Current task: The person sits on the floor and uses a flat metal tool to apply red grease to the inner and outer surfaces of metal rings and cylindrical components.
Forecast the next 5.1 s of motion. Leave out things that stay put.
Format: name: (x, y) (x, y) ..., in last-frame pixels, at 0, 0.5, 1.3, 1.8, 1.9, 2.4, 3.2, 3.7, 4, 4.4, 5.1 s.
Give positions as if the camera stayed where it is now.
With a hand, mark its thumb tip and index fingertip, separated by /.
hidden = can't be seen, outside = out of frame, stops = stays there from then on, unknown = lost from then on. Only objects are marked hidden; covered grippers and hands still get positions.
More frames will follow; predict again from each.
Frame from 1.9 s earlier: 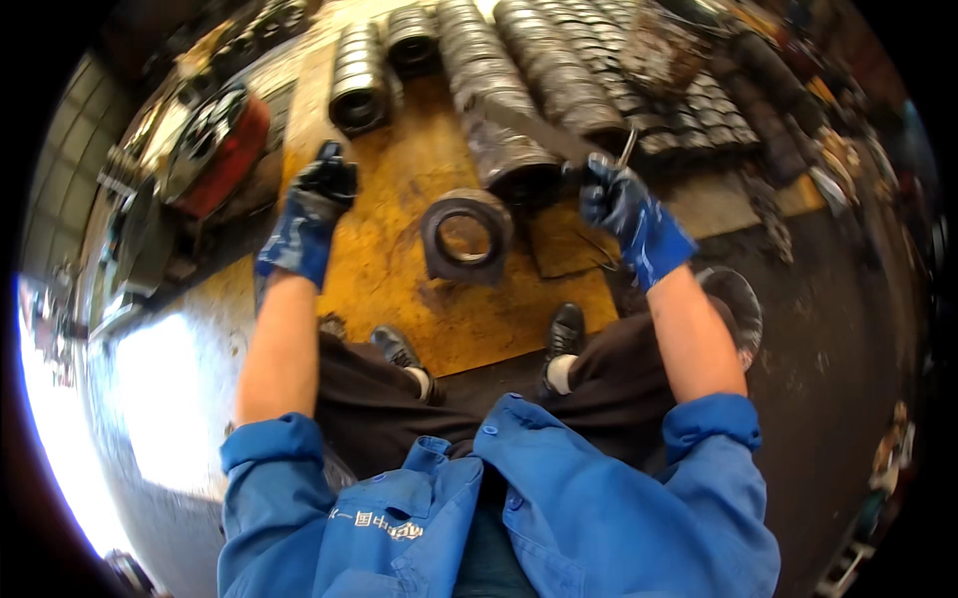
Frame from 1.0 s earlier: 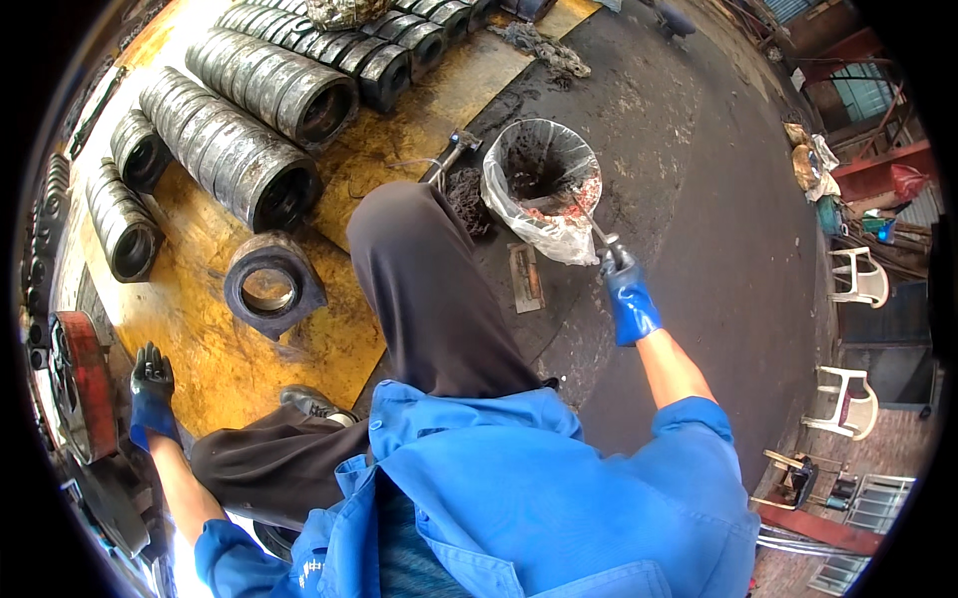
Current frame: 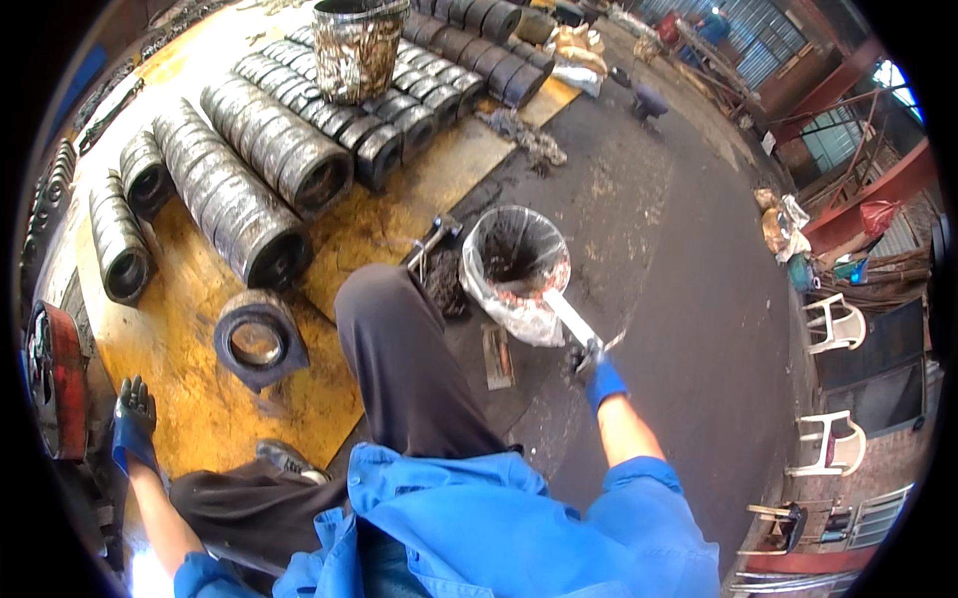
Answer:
flat metal scraper blade: (570, 320) (541, 395) (299, 161) (296, 332) (292, 335) (284, 333) hidden hidden hidden (263, 353) (263, 353)
long steel bolt: (612, 342) (584, 416) (377, 165) (277, 306) (271, 310) (256, 309) (241, 327) (232, 339) (250, 326) (231, 341) (234, 354)
left hand: (128, 384)/(133, 371) (127, 402)/(135, 390) (135, 308)/(128, 289) (128, 348)/(118, 334) (127, 349)/(118, 334) (135, 336)/(125, 321) (204, 360)/(189, 340) (219, 353)/(211, 333) (230, 346)/(223, 321) (226, 356)/(220, 334) (228, 365)/(220, 345)
right hand: (599, 345)/(586, 346) (569, 416)/(559, 418) (341, 194)/(335, 202) (287, 317)/(287, 318) (281, 321)/(281, 322) (270, 320)/(274, 314) (229, 342)/(229, 337) (240, 296)/(245, 288) (380, 221)/(391, 224) (460, 368)/(472, 369) (432, 244)/(435, 249)

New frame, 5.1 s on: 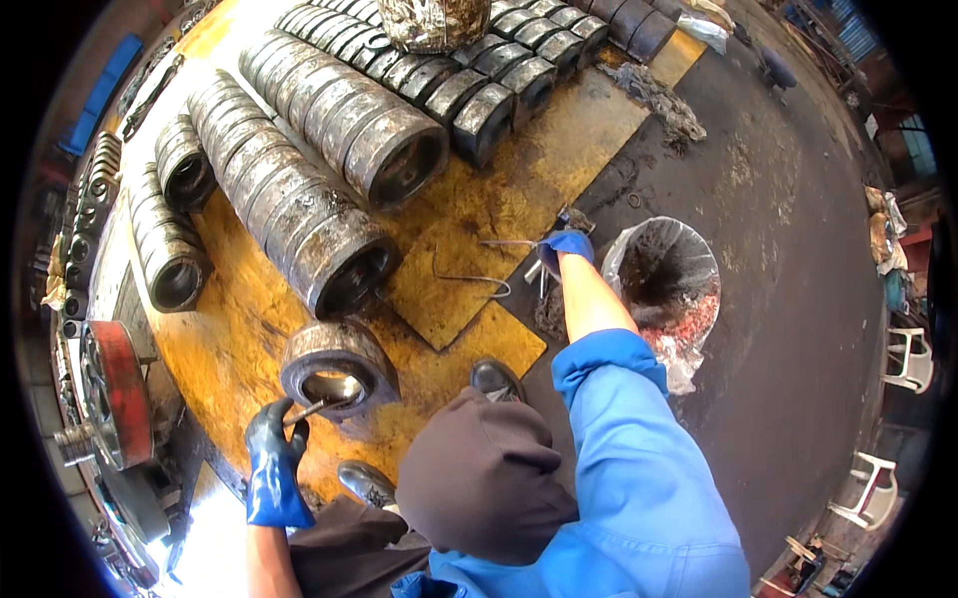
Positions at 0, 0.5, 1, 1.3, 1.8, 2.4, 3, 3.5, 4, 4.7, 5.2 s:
long steel bolt: (304, 413) (309, 414) (309, 410) (305, 403) (313, 393) (313, 406) (307, 407) (314, 402) hidden hidden hidden
metal-handled hammer: (557, 242) (566, 246) (575, 213) (582, 122) (330, 253) (339, 429) (342, 438) (347, 413) (343, 441) (336, 440) (345, 444)
left hand: (298, 426)/(286, 405) (299, 426)/(287, 404) (300, 427)/(287, 407) (305, 420)/(289, 399) (301, 418)/(300, 405) (308, 425)/(310, 411) (306, 429)/(307, 416) (292, 430)/(292, 418) (292, 434)/(292, 422) unknown
right hand: (549, 239)/(551, 244) (560, 232)/(558, 238) (572, 204)/(571, 211) (591, 113)/(584, 122) (275, 263)/(284, 239) (325, 433)/(331, 420) (317, 433)/(328, 423) (327, 413)/(327, 395) (321, 436)/(336, 432) (319, 441)/(321, 431) (330, 440)/(341, 437)

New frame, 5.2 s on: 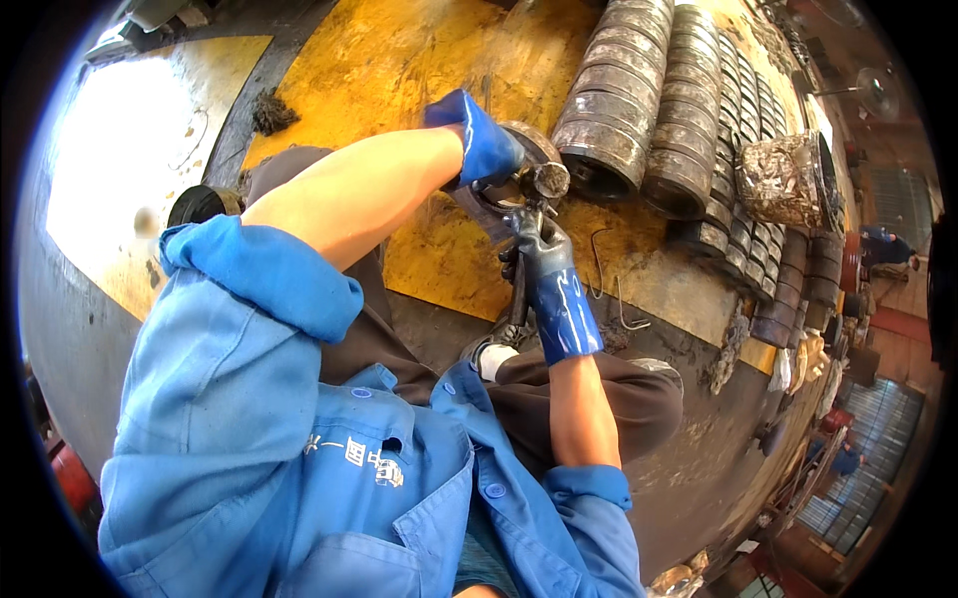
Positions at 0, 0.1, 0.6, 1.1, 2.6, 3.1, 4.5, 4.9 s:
metal bearing housing: (509, 182) (509, 182) (509, 182) (509, 182) (525, 180) (519, 178) (473, 202) (473, 203)
flat metal scraper blade: hidden hidden hidden hidden hidden hidden (492, 273) (609, 216)
long steel bolt: hidden hidden (510, 202) (507, 211) hidden hidden (479, 310) (671, 225)
metal-handled hammer: (531, 232) (533, 233) (591, 258) hidden (636, 284) stops
right hand: (524, 214)/(516, 219) (527, 213)/(517, 220) (595, 239)/(582, 243) (617, 265)/(635, 267) (489, 231)/(489, 232) (484, 239)/(485, 232) (523, 310)/(514, 289) (645, 243)/(636, 245)

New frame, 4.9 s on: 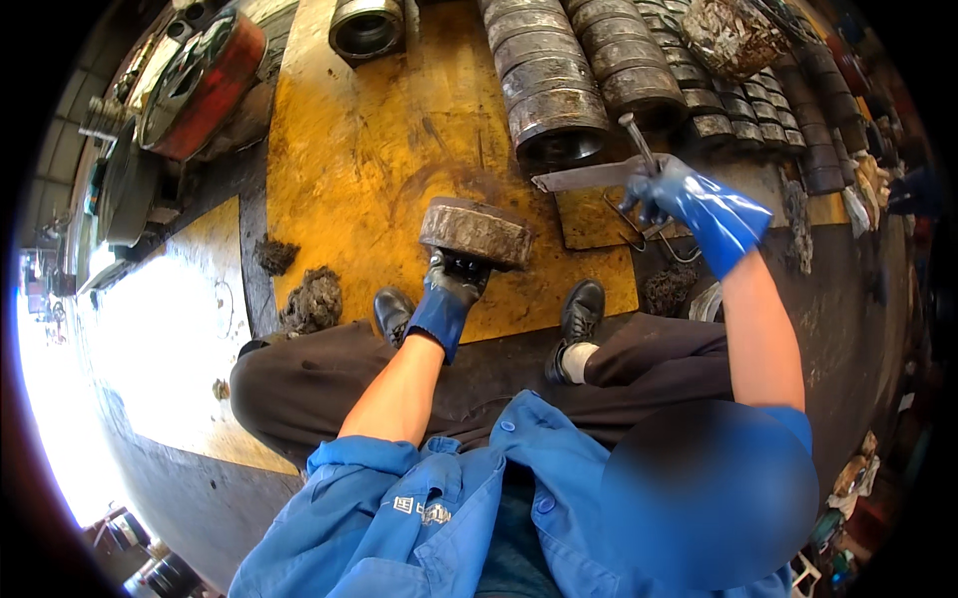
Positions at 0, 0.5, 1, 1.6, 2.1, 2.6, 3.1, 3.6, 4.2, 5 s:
metal bearing housing: (476, 236) (474, 242) (470, 259) (468, 266) (466, 283) (472, 272) (465, 287) (457, 259) (454, 232) (453, 217)
flat metal scraper blade: (584, 176) (553, 230) (529, 234) (496, 190) (521, 132) (606, 109) (603, 115) (594, 120) (581, 109) (538, 89)
long steel bolt: (641, 147) (604, 216) (581, 231) (559, 204) (597, 147) (684, 166) (682, 171) (681, 160) (669, 148) (634, 123)
thin ring with red grease: hidden (481, 215) (478, 222) (483, 188) (494, 133) (573, 109) (568, 114) (573, 119) (562, 109) (523, 91)
left hand: (439, 247)/(459, 230) (436, 251)/(456, 237) (428, 271)/(452, 253) (430, 290)/(447, 271) (459, 346)/(451, 337) (463, 328)/(459, 322) (459, 344)/(450, 333) (414, 273)/(392, 264) (464, 272)/(470, 265) (484, 163)/(456, 152)
right hand: (627, 181)/(623, 188) (584, 233)/(578, 239) (563, 241)/(558, 245) (531, 212)/(523, 216) (567, 157)/(560, 161) (663, 150)/(657, 154) (661, 160)/(642, 160) (656, 165)/(638, 165) (640, 150)/(626, 151) (588, 124)/(576, 127)

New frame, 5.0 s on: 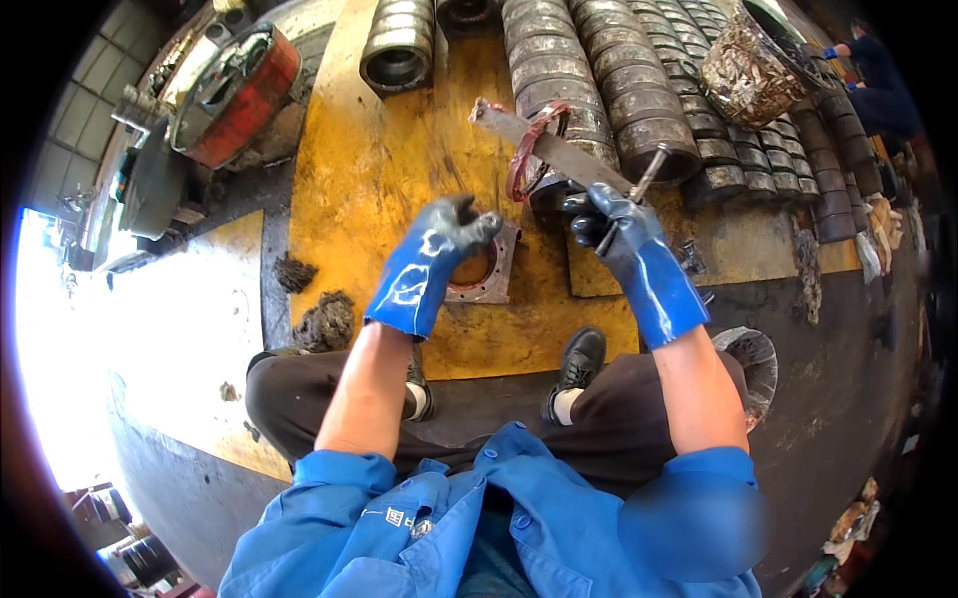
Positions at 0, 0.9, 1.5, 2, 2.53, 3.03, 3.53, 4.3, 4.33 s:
flat metal scraper blade: (551, 149) (629, 75) (474, 131) (479, 130) (526, 111) (545, 122) (522, 130) (521, 135) (511, 139)
long steel bolt: (639, 187) (738, 208) (569, 234) (566, 231) (605, 220) (639, 219) (644, 221) (627, 218) (626, 217)
thin ring with red grease: (537, 151) (403, 95) (335, 45) (353, 37) (405, 57) (437, 100) (464, 143) stops
left hand: (496, 218)/(472, 202) (372, 125)/(382, 133) (331, 94)/(343, 83) (352, 96)/(365, 80) (385, 119)/(404, 108) (401, 139)/(416, 134) (420, 172)/(430, 170) (434, 175)/(438, 172) (429, 171)/(435, 169)
right hand: (595, 186)/(585, 188) (681, 176)/(659, 162) (548, 201)/(519, 195) (546, 198)/(518, 197) (587, 185)/(560, 177) (612, 191)/(585, 186) (602, 200)/(570, 198) (584, 192)/(558, 195) (587, 194)/(561, 195)

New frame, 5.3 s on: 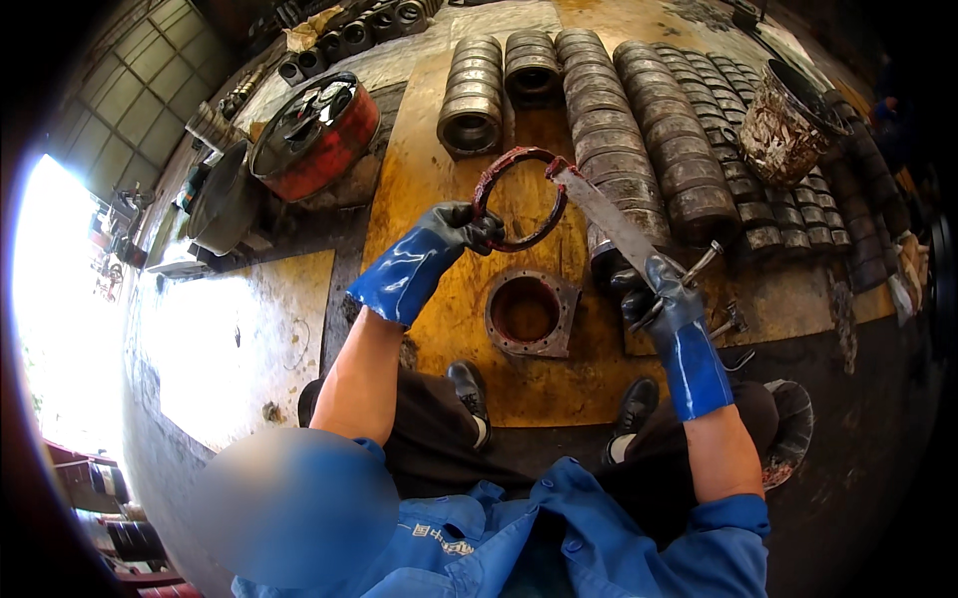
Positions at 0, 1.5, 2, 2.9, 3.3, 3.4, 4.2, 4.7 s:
flat metal scraper blade: (608, 221) (591, 223) (580, 222) (597, 214) (631, 200) (631, 195) (560, 225) (561, 228)
long steel bolt: (689, 275) (687, 301) (672, 279) (690, 270) (718, 268) (722, 267) (660, 300) (654, 299)
thin ring with red grease: (519, 199) (520, 204) (540, 226) (526, 209) (505, 175) (498, 167) (486, 158) (483, 156)
left hand: (488, 225)/(493, 221) (485, 226)/(491, 227) (510, 247)/(511, 241) (491, 228)/(499, 227) (471, 201)/(484, 203) (462, 194)/(476, 197) (466, 191)/(479, 192) (473, 190)/(481, 189)
right hand: (653, 261)/(640, 260) (644, 274)/(624, 269) (632, 269)/(619, 265) (657, 253)/(635, 255) (683, 252)/(665, 256) (691, 245)/(669, 254) (612, 282)/(606, 274) (609, 281)/(602, 276)

